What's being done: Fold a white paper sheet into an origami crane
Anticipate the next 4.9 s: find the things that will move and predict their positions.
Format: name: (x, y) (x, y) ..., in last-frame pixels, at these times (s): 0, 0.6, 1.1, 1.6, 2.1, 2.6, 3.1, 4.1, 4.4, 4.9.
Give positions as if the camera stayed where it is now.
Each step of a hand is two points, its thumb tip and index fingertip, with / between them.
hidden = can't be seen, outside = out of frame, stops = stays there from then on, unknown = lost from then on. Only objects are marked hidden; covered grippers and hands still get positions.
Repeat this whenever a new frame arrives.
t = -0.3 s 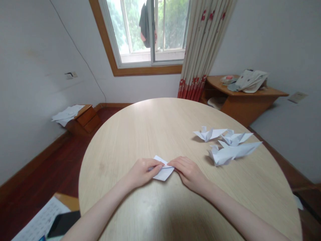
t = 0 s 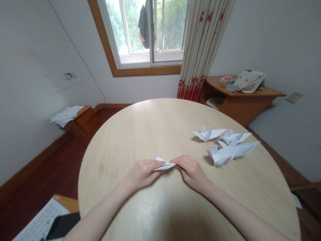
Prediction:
white folded origami paper: (164, 165) (163, 163) (162, 161) (159, 165) (158, 166) (163, 163) (165, 165) (167, 166) (169, 167) (171, 166)
left hand: (162, 172)/(167, 165) (155, 162)/(162, 164) (159, 159)/(158, 163) (155, 157)/(152, 171) (149, 155)/(152, 148) (156, 162)/(162, 157) (157, 163)/(161, 160) (165, 185)/(167, 161) (166, 187)/(168, 163) (169, 187)/(170, 163)
right hand: (178, 164)/(170, 165) (180, 164)/(170, 155) (176, 166)/(165, 156) (168, 178)/(159, 161) (168, 176)/(159, 163) (171, 168)/(165, 157) (173, 164)/(166, 156) (179, 154)/(175, 151) (178, 159)/(177, 153) (178, 160)/(178, 158)

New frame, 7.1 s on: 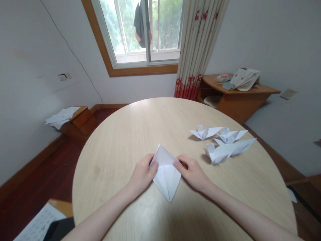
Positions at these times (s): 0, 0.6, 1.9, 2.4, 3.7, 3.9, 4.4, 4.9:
white folded origami paper: (166, 173) (164, 171) (163, 178) (164, 175) (169, 164) (169, 165) (168, 163) (169, 167)
left hand: (157, 162)/(159, 160) (155, 160)/(158, 157) (158, 162)/(162, 163) (158, 162)/(163, 157) (164, 174)/(157, 174) (162, 179)/(153, 174) (159, 174)/(154, 175) (162, 174)/(158, 176)
right hand: (174, 161)/(175, 168) (177, 163)/(172, 157) (180, 176)/(168, 175) (180, 180)/(168, 179) (170, 172)/(174, 175) (171, 172)/(175, 174) (173, 169)/(177, 172) (174, 168)/(176, 173)

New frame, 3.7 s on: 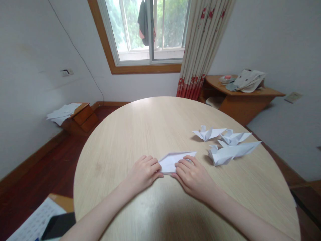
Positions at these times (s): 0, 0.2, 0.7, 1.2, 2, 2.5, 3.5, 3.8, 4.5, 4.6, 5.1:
left hand: (166, 173)/(158, 173) (164, 178)/(155, 173) (160, 173)/(155, 174) (164, 173)/(160, 176) (163, 174)/(157, 169) (159, 174)/(155, 169) (164, 177)/(171, 175) (165, 178)/(169, 174) (168, 187)/(172, 182) (169, 188)/(172, 183) (171, 186)/(171, 182)
right hand: (172, 172)/(176, 175) (173, 172)/(177, 174) (175, 169)/(179, 172) (176, 168)/(177, 173) (175, 167)/(176, 171) (176, 168)/(176, 171) (180, 166)/(172, 161) (181, 166)/(186, 171) (175, 163)/(182, 171) (174, 162)/(182, 169) (172, 162)/(179, 165)

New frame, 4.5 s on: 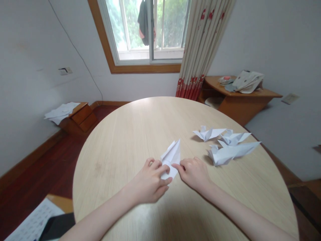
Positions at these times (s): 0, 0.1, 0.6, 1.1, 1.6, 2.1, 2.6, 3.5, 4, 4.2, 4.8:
white folded origami paper: (171, 163) (170, 162) (169, 163) (169, 163) (171, 169) (171, 172) (173, 180) (170, 199) (172, 199) (172, 199) (171, 192)
left hand: (169, 187)/(172, 182) (169, 188)/(172, 183) (172, 187)/(172, 182) (171, 187)/(174, 185) (172, 192)/(173, 196) (172, 196)/(174, 198) (170, 181)/(171, 184) (170, 173)/(167, 175) (163, 161)/(162, 164) (162, 161)/(161, 165) (158, 155)/(159, 160)
right hand: (175, 163)/(182, 171) (174, 162)/(182, 169) (173, 162)/(179, 165) (175, 164)/(182, 165) (175, 169)/(185, 172) (174, 162)/(182, 171) (175, 163)/(180, 171) (171, 176)/(178, 186) (171, 176)/(177, 185) (171, 175)/(177, 184) (171, 172)/(175, 180)

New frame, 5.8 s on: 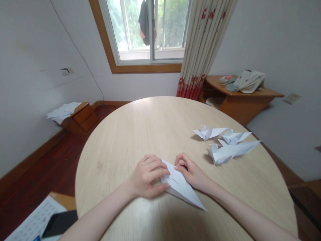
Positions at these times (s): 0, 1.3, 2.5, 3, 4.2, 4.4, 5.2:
white folded origami paper: (176, 183) (168, 174) (167, 172) (166, 172) (166, 171) (165, 167) (162, 165)
left hand: (170, 184)/(171, 176) (170, 178)/(166, 176) (166, 177)/(159, 176) (165, 179)/(155, 176) (164, 178)/(156, 176) (163, 170)/(158, 173) (157, 171)/(148, 172)
right hand: (175, 166)/(178, 165) (174, 177)/(179, 181) (180, 172)/(188, 171) (183, 171)/(190, 172) (190, 172)/(177, 175) (185, 178)/(167, 170) unknown

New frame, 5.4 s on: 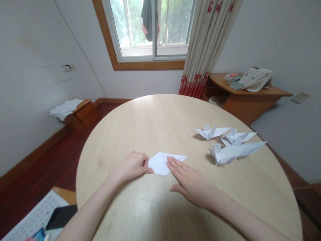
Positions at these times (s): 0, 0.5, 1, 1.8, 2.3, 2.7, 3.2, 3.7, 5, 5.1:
white folded origami paper: (161, 163) (164, 162) (165, 161) (169, 164) (169, 164) (169, 164) (171, 164) (168, 164) stops
left hand: (154, 172)/(144, 170) (146, 166)/(137, 165) (155, 169)/(160, 166) (168, 169)/(164, 172) (166, 169)/(165, 170) (167, 172)/(165, 169) (166, 173)/(167, 171) (160, 166)/(170, 170) (158, 166)/(168, 161) (158, 165)/(169, 161)
right hand: (171, 187)/(165, 164) (173, 180)/(169, 162) (175, 174)/(168, 162) (176, 169)/(173, 171) (173, 166)/(173, 169) (176, 166)/(175, 168) (178, 165)/(167, 156) (178, 169)/(166, 160) (176, 182)/(166, 180) (176, 181)/(166, 180)

